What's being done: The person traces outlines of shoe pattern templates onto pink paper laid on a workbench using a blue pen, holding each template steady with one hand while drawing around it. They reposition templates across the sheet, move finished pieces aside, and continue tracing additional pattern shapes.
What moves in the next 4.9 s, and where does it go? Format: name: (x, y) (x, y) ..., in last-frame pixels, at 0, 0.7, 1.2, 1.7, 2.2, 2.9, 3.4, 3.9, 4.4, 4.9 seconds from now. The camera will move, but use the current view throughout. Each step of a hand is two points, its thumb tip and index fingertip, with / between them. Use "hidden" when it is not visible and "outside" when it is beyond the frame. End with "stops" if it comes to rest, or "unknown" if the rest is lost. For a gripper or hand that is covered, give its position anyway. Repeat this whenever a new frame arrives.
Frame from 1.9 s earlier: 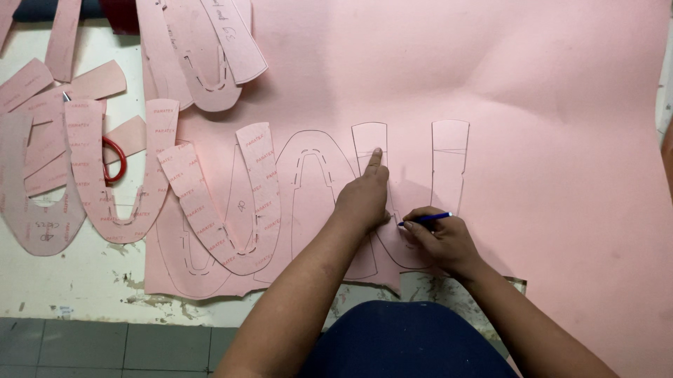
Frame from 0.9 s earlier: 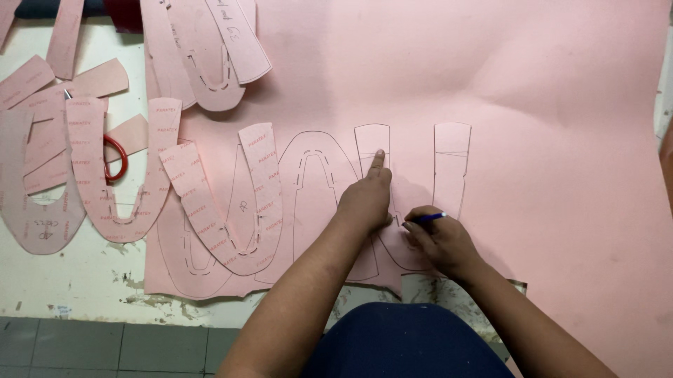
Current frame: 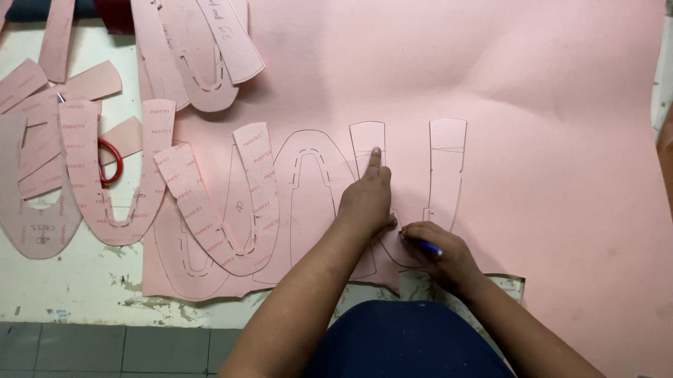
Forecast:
blue pen: (425, 245) (441, 248) (439, 249) (437, 272) (434, 259) (451, 255) (448, 239) (460, 229) (453, 230) (453, 223)
left hand: (391, 223)/(379, 178) (403, 238)/(382, 177) stops
right hand: (406, 246)/(405, 233) (424, 252)/(419, 243) (419, 253)/(417, 244) (418, 264)/(417, 254) (416, 260)/(417, 248) (431, 255)/(431, 246) (430, 245)/(433, 238) (439, 232)/(437, 228) (434, 232)/(435, 227) (434, 227)/(433, 223)

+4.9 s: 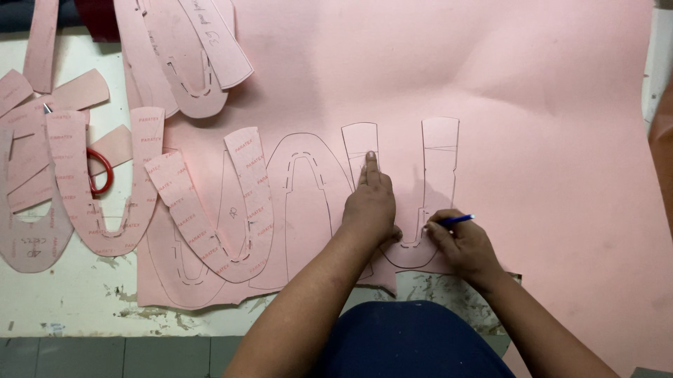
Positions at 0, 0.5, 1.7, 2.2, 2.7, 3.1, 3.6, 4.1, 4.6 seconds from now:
blue pen: (450, 222) (450, 219) (443, 209) (458, 212) (454, 208) (418, 212) (442, 211) (486, 223) (485, 184)
pink U-shaped shoe template: (439, 194) (439, 192) (439, 191) (439, 190) (439, 189) (439, 189) (438, 191) (416, 195) (334, 186)
left hand: (399, 237)/(375, 174) (399, 237)/(375, 175) (399, 237)/(375, 176) (371, 227)/(373, 183) (374, 232)/(372, 178) (377, 233)/(373, 181) (374, 228)/(377, 184) (384, 270)/(384, 235) (321, 254)/(313, 229)
right hand: (431, 227)/(430, 222) (430, 221)/(430, 214) (427, 217)/(428, 214) (438, 215)/(438, 212) (430, 212)/(431, 207) (398, 218)/(394, 213) (425, 215)/(420, 214) (474, 222)/(460, 228) (454, 188)/(453, 181)

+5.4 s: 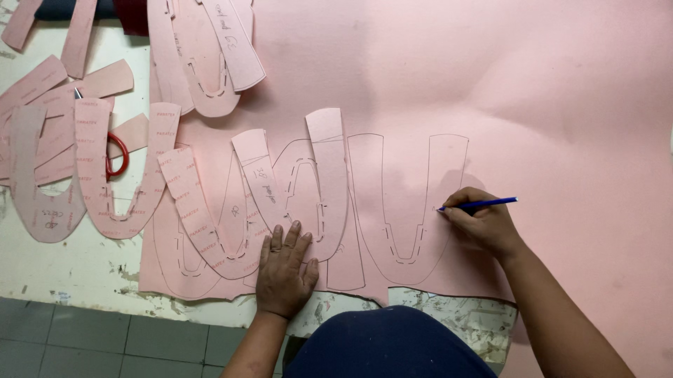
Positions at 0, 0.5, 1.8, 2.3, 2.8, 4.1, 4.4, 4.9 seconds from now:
blue pen: (477, 204) (481, 203) (397, 224) (351, 175) (278, 222) (283, 238) (286, 236) (283, 247)
pink U-shaped shoe template: (333, 191) (333, 192) (347, 198) (339, 153) (252, 141) stops
pink U-shaped shoe template: (191, 216) (191, 216) (191, 216) (191, 216) (185, 219) (212, 229) (211, 229) (190, 220)
pink U-shaped shoe template: (91, 175) (91, 175) (91, 175) (91, 175) (91, 175) (95, 174) (14, 186) (112, 206)
left hand: (313, 259)/(308, 234) (312, 258)/(307, 233) (302, 276)/(302, 244) (188, 255)/(189, 242) (153, 251)/(168, 239) (115, 205)/(69, 199) (50, 211)/(19, 216) (136, 242)/(182, 251)
right hand: (448, 213)/(448, 209) (450, 209)/(450, 206) (380, 226)/(372, 217) (322, 196)/(324, 203) (261, 228)/(268, 219) (273, 254)/(287, 246) (277, 254)/(288, 248) (279, 265)/(278, 253)

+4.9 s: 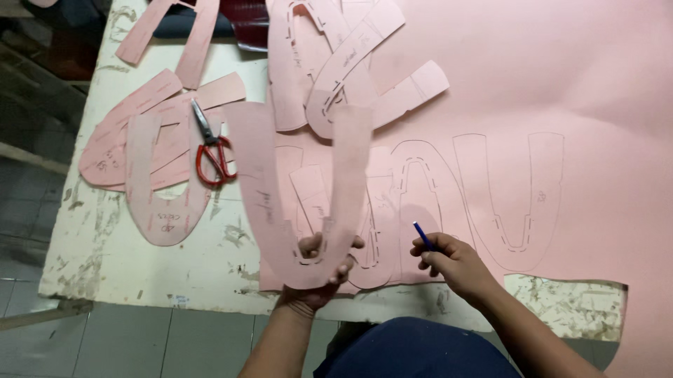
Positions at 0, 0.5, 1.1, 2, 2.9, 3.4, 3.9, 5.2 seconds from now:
blue pen: (423, 237) (549, 256) outside outside (629, 223) (617, 255) (616, 261) outside
pink U-shaped shoe template: (263, 205) (438, 231) (562, 205) (562, 205) (552, 200) (581, 243) (622, 233) (641, 228)
large pink paper sheet: (510, 103) (510, 103) (536, 98) (537, 98) (519, 93) stops
left hand: (315, 232)/(356, 239) (468, 267)/(469, 268) (515, 300)/(510, 252) (498, 255)/(486, 216) (559, 276)/(579, 247) (564, 251)/(573, 230) (591, 291)/(600, 270) (564, 247)/(552, 201)
right hand: (424, 253)/(414, 244) (534, 264)/(525, 265) outside outside (604, 232)/(616, 223) (634, 262)/(615, 237) (604, 265)/(637, 236) outside

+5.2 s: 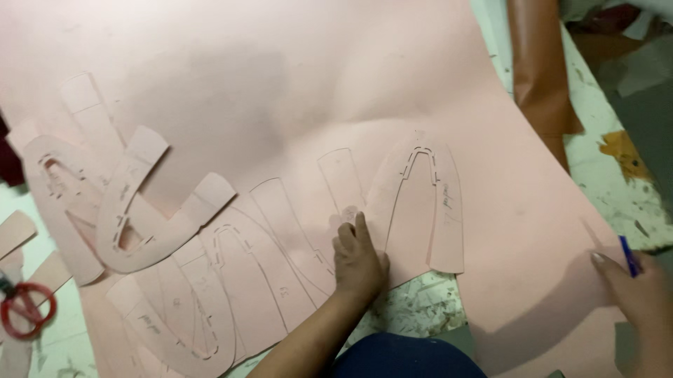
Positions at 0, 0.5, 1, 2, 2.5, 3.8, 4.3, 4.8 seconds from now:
blue pen: (629, 256) hidden hidden (418, 262) (486, 237) (355, 210) (349, 229) (603, 287)
pink U-shaped shoe template: (181, 227) (181, 227) (191, 213) (406, 250) (472, 219) (342, 191) (300, 220) (300, 220)
pink U-shaped shoe template: (156, 331) (156, 331) (156, 331) (156, 331) (156, 331) (155, 343) (134, 360) (121, 374)
pink U-shaped shoe template: (448, 205) (406, 203) (357, 205) (357, 205) (316, 190) (264, 301) stops
large pink paper sheet: (294, 126) (288, 123) (281, 119) stops
left hand: (380, 255)/(354, 216) (324, 211)/(311, 190) (180, 176)/(133, 162) (327, 235)/(325, 223) (297, 225)/(290, 211) (152, 321)/(97, 344) (144, 346)/(84, 361) (113, 365)/outside

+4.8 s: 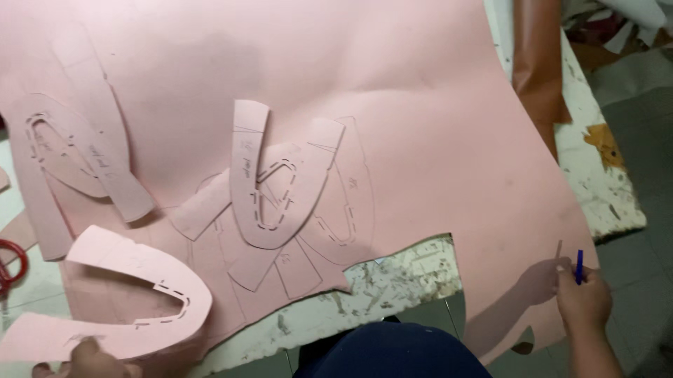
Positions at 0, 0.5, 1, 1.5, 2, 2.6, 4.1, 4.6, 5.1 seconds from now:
blue pen: (579, 267) (600, 305) (625, 265) (584, 181) hidden hidden (508, 72) (486, 112) (489, 204)
pink U-shaped shoe template: (100, 341) (255, 352) (382, 344) (381, 305) (372, 275) (362, 273) (308, 128) (457, 183) (494, 204)
large pink paper sheet: (294, 89) (326, 105) (321, 95) (306, 93) (327, 80) (315, 92) outside (262, 6) (279, 19)
left hand: (93, 330)/(49, 363) (216, 338)/(205, 328) (326, 296)/(330, 293) (336, 278)/(353, 280) (347, 264)/(362, 265) (345, 260)/(361, 266) (270, 140)/(264, 147) (385, 198)/(361, 188) (392, 203)/(370, 189)
right hand: (555, 263)/(562, 269) (567, 302)/(575, 312) (597, 267)/(604, 269) (560, 200)/(568, 190) (585, 216)/(591, 201) (507, 28)/(515, 10) (483, 105)/(503, 81) (471, 130)/(478, 122) (484, 213)/(473, 196)

